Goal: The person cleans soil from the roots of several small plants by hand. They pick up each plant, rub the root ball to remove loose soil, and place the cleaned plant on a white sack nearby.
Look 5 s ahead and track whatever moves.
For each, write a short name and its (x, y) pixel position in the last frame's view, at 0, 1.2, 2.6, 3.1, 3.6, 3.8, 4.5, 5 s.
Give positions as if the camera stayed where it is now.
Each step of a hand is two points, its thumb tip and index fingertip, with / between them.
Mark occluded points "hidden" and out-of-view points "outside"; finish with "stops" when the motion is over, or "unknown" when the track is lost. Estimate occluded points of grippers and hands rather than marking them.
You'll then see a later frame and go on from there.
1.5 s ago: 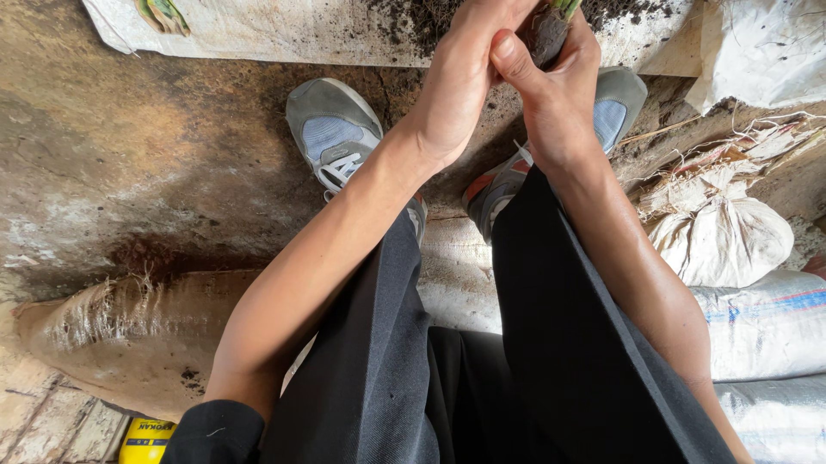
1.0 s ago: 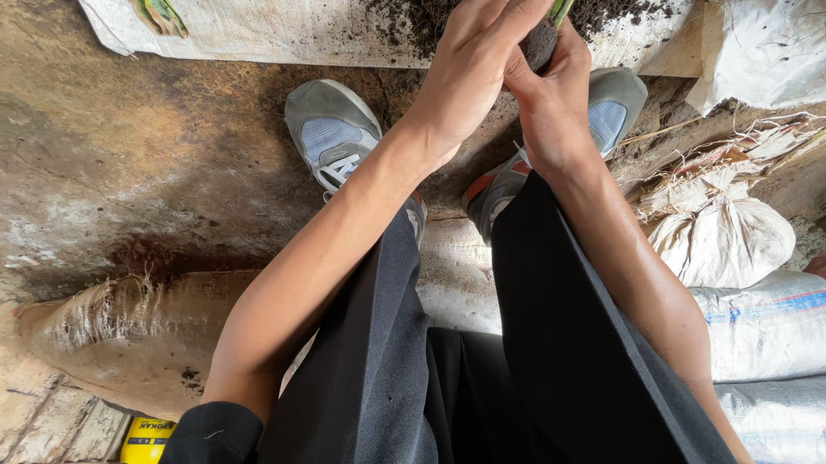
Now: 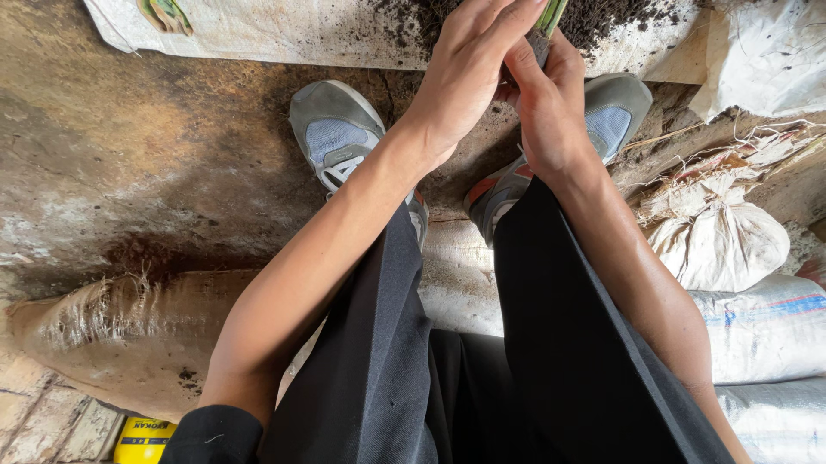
small green plant with soil root ball: (545, 31) (542, 29) (530, 35) (533, 37) (521, 33) stops
left hand: (522, 17)/outside (525, 13)/outside (508, 3)/(529, 8) (509, 1)/outside outside outside stops
right hand: (510, 39)/(492, 28) (488, 63)/(496, 36) (474, 88)/(484, 44) (479, 89)/(487, 51) (471, 81)/(477, 51) stops

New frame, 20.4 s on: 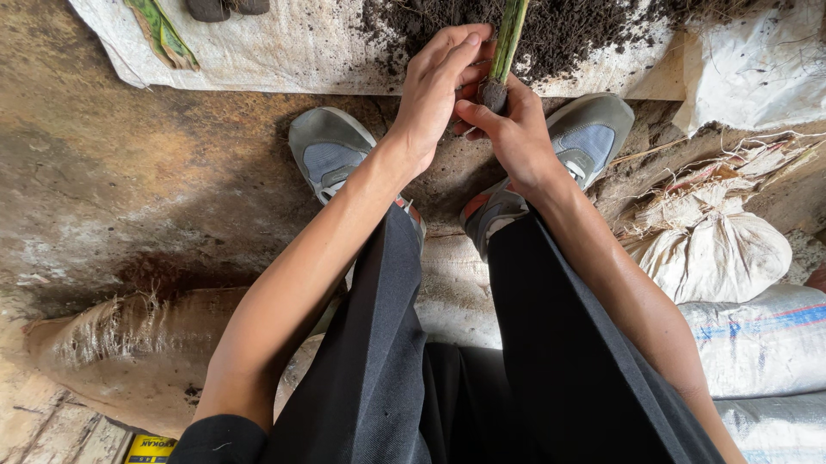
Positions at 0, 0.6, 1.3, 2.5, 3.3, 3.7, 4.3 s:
small green plant with soil root ball: (502, 64) (502, 65) (503, 64) (503, 64) (507, 65) (533, 89) (479, 58)
left hand: (469, 43)/(488, 29) (469, 44)/(487, 31) (469, 44)/(487, 29) (469, 44)/(488, 30) (470, 45)/(488, 37) (576, 39)/(572, 23) (479, 21)/(508, 46)
right hand: (462, 104)/(465, 91) (462, 104)/(465, 92) (463, 105)/(465, 91) (464, 104)/(465, 93) (472, 109)/(473, 97) (492, 94)/(497, 67) (467, 118)/(492, 64)

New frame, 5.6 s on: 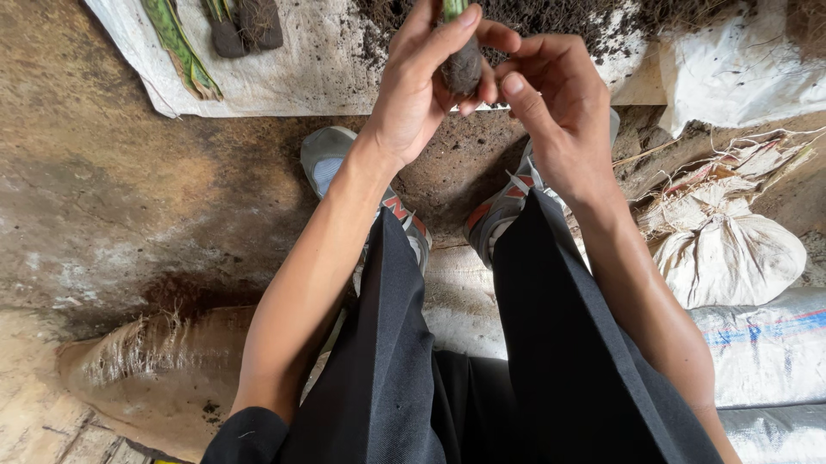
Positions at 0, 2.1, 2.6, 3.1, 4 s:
small green plant with soil root ball: (458, 45) (365, 82) (358, 78) (360, 67) (359, 61)
left hand: (461, 27)/(482, 12) (380, 84)/(383, 63) (377, 83)/(376, 63) (381, 74)/(382, 58) (380, 71)/(383, 58)

